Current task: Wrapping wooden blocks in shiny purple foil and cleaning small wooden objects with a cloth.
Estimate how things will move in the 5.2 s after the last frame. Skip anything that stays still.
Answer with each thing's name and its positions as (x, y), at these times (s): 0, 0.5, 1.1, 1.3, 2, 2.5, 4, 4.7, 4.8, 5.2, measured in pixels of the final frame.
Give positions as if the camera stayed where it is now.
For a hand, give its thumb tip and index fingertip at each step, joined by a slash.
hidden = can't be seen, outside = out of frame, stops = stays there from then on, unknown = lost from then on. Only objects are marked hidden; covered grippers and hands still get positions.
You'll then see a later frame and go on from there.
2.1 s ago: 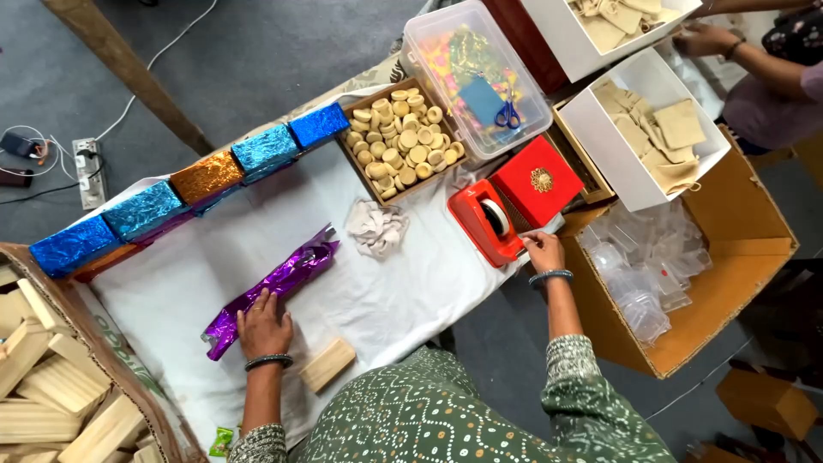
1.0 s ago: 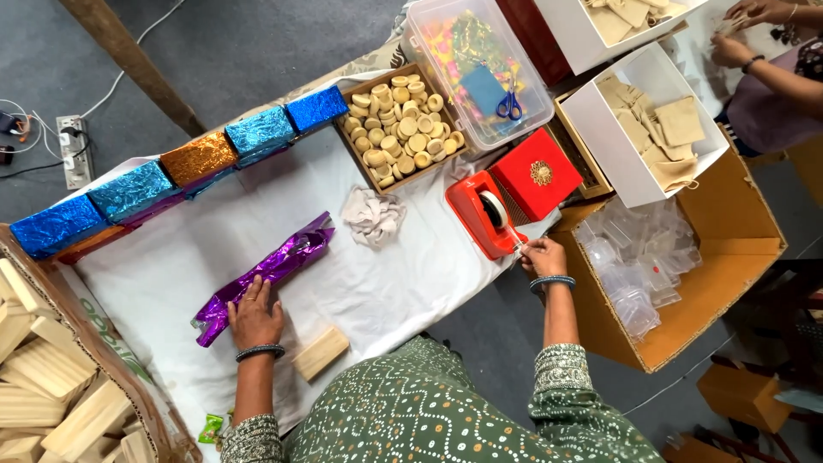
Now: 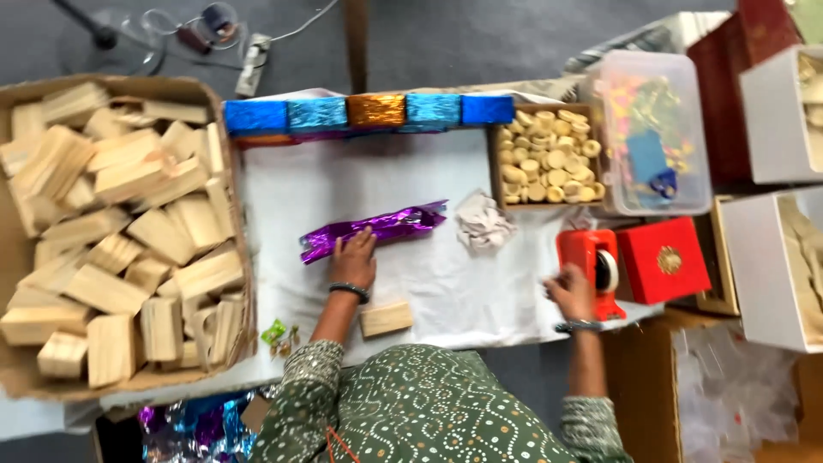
left hand: (373, 258)/(373, 233) (371, 252)/(373, 236) (371, 261)/(374, 238) (371, 261)/(374, 236) (368, 257)/(374, 235) (371, 261)/(374, 235) (372, 256)/(364, 231) (375, 249)/(367, 239) (370, 240)/(363, 230) (371, 235)/(372, 235)
right hand: (544, 279)/(557, 278) (377, 226)/(382, 217) (376, 227)/(383, 218) (376, 227)/(382, 218) (377, 227)/(388, 204) (418, 206)/(431, 211) (390, 249)/(380, 230) (389, 244)/(384, 236) (386, 244)/(383, 236) (387, 251)/(386, 245)

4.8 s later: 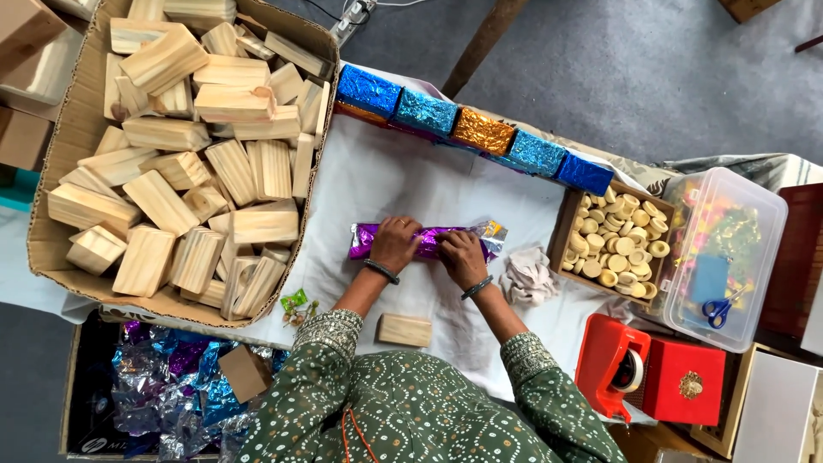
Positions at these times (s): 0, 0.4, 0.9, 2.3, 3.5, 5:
left hand: (422, 242)/(419, 230) (424, 238)/(425, 238) (430, 268)/(428, 253) (413, 264)/(411, 245) (407, 244)/(404, 238) (418, 275)/(424, 247)
right hand: (438, 254)/(438, 245) (438, 262)/(440, 256) (440, 260)/(441, 253) (437, 249)/(439, 241) (437, 246)/(439, 240) (455, 238)/(460, 233)

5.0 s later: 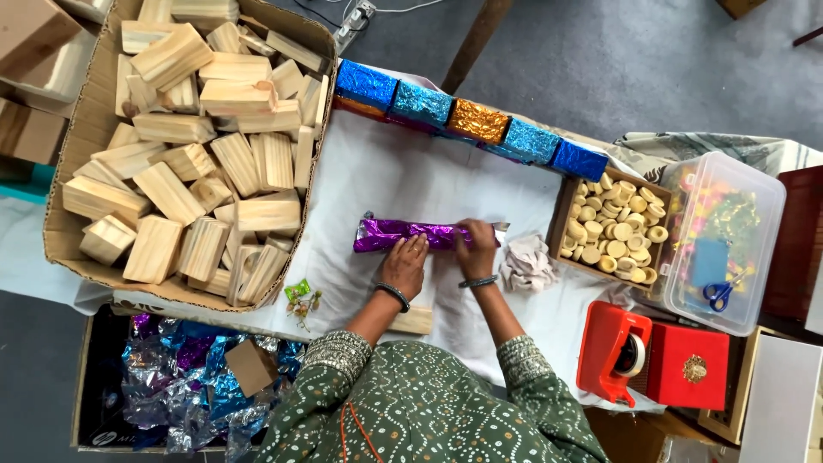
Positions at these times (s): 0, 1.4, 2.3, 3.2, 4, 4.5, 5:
purple foil-wrapped block: (426, 235) (423, 234) (427, 236) (448, 234) (453, 232) (448, 231) (455, 231)
left hand: (421, 268)/(426, 239) (377, 225)/(368, 221) (381, 222)/(367, 216) (406, 228)/(399, 226) (420, 210)/(421, 215) (394, 217)/(395, 210) (427, 236)/(428, 207)
right hand: (456, 228)/(461, 223) (404, 233)/(412, 224) (404, 234)/(413, 224) (405, 230)/(415, 223) (451, 214)/(443, 217) (443, 232)/(445, 225) (439, 230)/(442, 221)

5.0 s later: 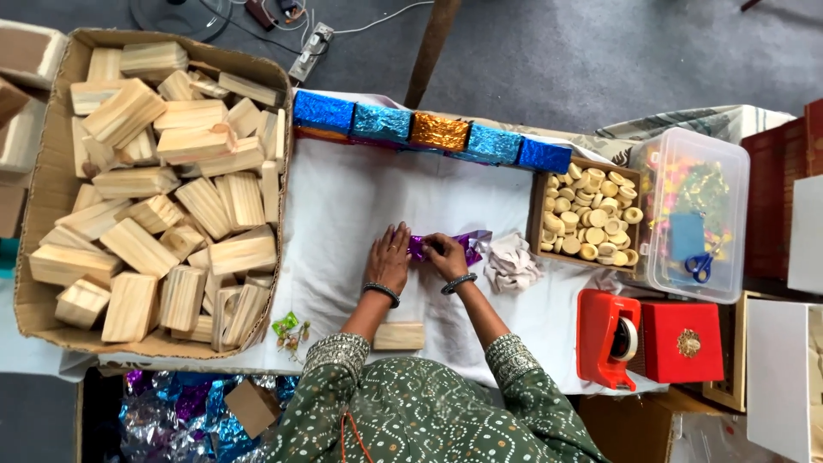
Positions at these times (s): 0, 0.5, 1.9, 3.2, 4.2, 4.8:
left hand: (411, 256)/(408, 227) (412, 265)/(412, 236) (417, 276)/(416, 245) (416, 277)/(417, 247) (418, 287)/(417, 244) (424, 287)/(424, 245)
right hand: (422, 248)/(424, 239) (418, 257)/(417, 250) (422, 265)/(424, 257) (418, 281)/(420, 259) (447, 263)/(446, 234) (457, 280)/(456, 257)

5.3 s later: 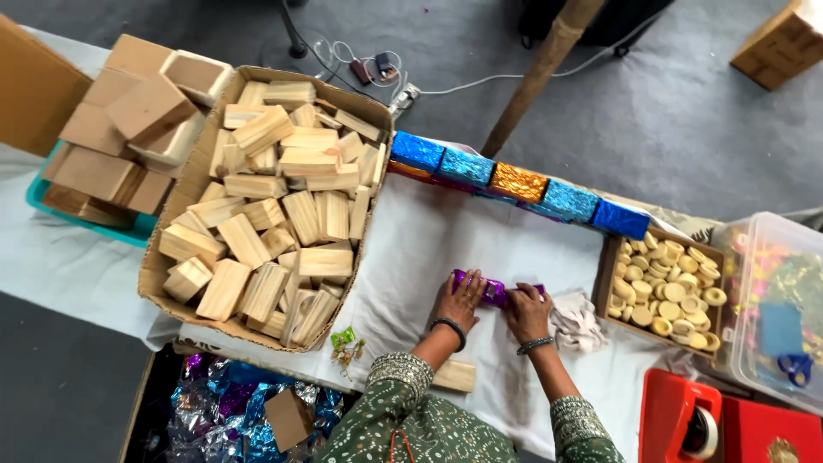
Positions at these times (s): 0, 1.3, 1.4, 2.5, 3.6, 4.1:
right hand: (506, 305)/(505, 289) (507, 295)/(520, 295) (510, 292)/(521, 294) (500, 297)/(503, 291) stops

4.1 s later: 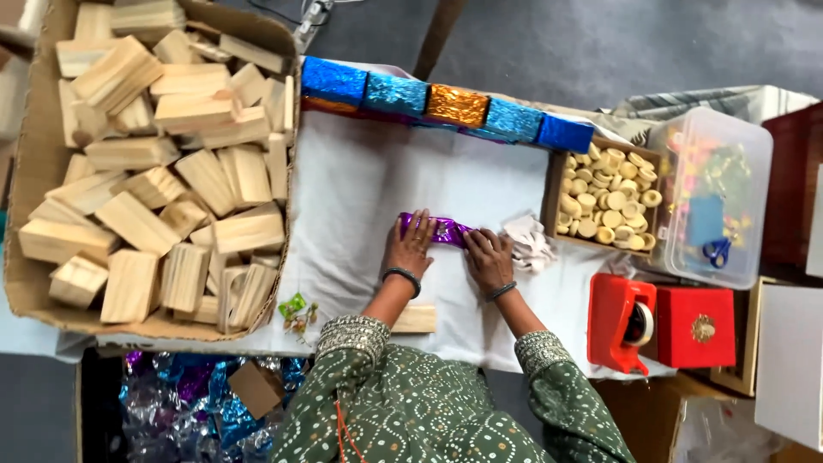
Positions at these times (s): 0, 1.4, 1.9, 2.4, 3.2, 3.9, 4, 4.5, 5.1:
right hand: (467, 251)/(465, 232) (470, 238)/(479, 235) (463, 235)/(461, 221) (464, 246)/(462, 234) (462, 236)/(480, 224) (474, 230)/(482, 224) (473, 227)/(480, 219) (457, 229)/(459, 222) (458, 233)/(458, 221)

